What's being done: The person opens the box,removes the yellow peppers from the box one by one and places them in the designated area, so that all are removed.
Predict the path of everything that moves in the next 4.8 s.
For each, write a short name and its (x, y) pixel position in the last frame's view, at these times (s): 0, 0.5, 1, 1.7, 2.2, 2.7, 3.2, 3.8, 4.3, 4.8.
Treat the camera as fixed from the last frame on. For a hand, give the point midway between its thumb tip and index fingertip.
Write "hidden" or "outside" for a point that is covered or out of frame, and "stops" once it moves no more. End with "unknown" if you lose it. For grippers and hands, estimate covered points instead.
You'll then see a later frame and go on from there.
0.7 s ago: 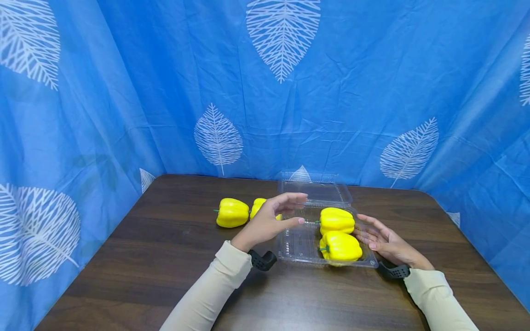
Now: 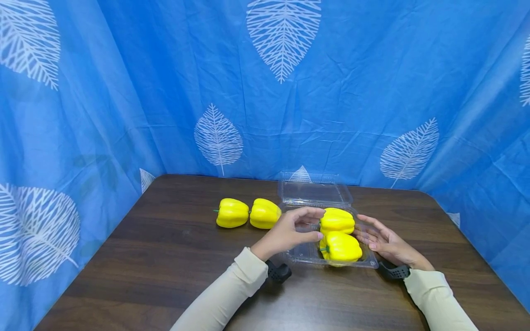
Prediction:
left hand: (325, 225) (332, 231) (339, 237) (341, 244) (340, 244) (340, 244) (339, 241) (338, 239) (338, 234) (337, 231)

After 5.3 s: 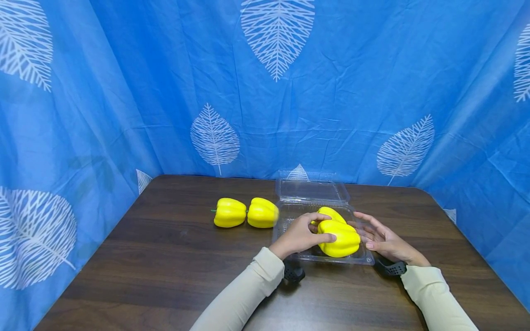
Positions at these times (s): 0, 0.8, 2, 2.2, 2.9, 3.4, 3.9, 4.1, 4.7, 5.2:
yellow bell pepper: (339, 238) (338, 230) (317, 225) (312, 224) (297, 225) (285, 226) (272, 228) (266, 229) (255, 230) (255, 235)
left hand: (334, 229) (334, 222) (309, 216) (305, 216) (291, 217) (277, 218) (263, 219) (258, 220) (247, 222) (248, 227)

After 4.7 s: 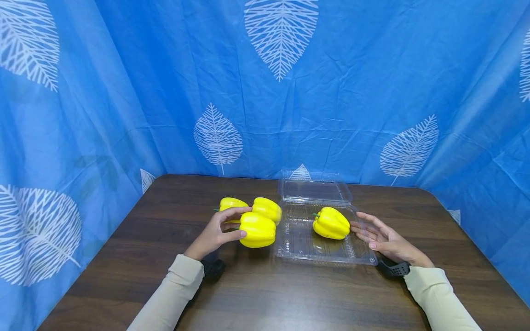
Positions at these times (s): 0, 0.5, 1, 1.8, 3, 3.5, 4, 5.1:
yellow bell pepper: (258, 230) (258, 234) (260, 239) (264, 240) (275, 239) stops
left hand: (250, 222) (251, 227) (254, 231) (257, 234) (255, 226) (262, 221) (280, 215) (310, 204)

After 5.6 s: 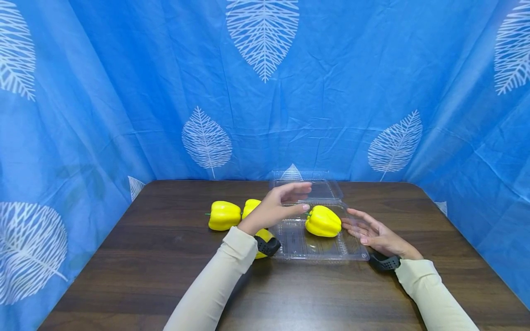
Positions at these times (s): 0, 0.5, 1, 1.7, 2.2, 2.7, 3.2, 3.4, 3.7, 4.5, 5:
yellow bell pepper: (323, 222) (323, 222) (323, 222) (323, 222) (324, 222) (325, 224) (324, 223) (325, 222) (326, 218) (325, 209) (317, 208)
left hand: (311, 197) (320, 195) (322, 196) (320, 211) (323, 217) (324, 219) (324, 220) (325, 218) (325, 215) (324, 205) (315, 203)

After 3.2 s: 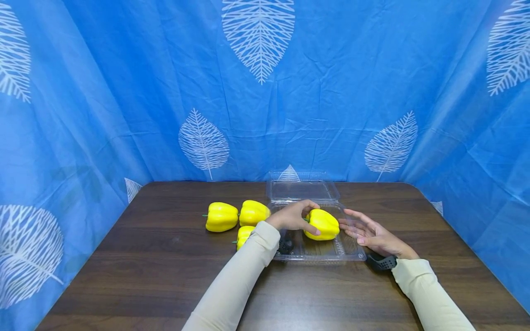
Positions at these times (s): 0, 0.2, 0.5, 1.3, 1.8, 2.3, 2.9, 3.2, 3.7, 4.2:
yellow bell pepper: (321, 224) (322, 223) (323, 219) (322, 211) (314, 210) (304, 211) (286, 211) (277, 213) (257, 217) (238, 223)
left hand: (322, 221) (322, 219) (323, 216) (321, 208) (312, 206) (299, 207) (279, 206) (269, 207) (251, 212) (231, 218)

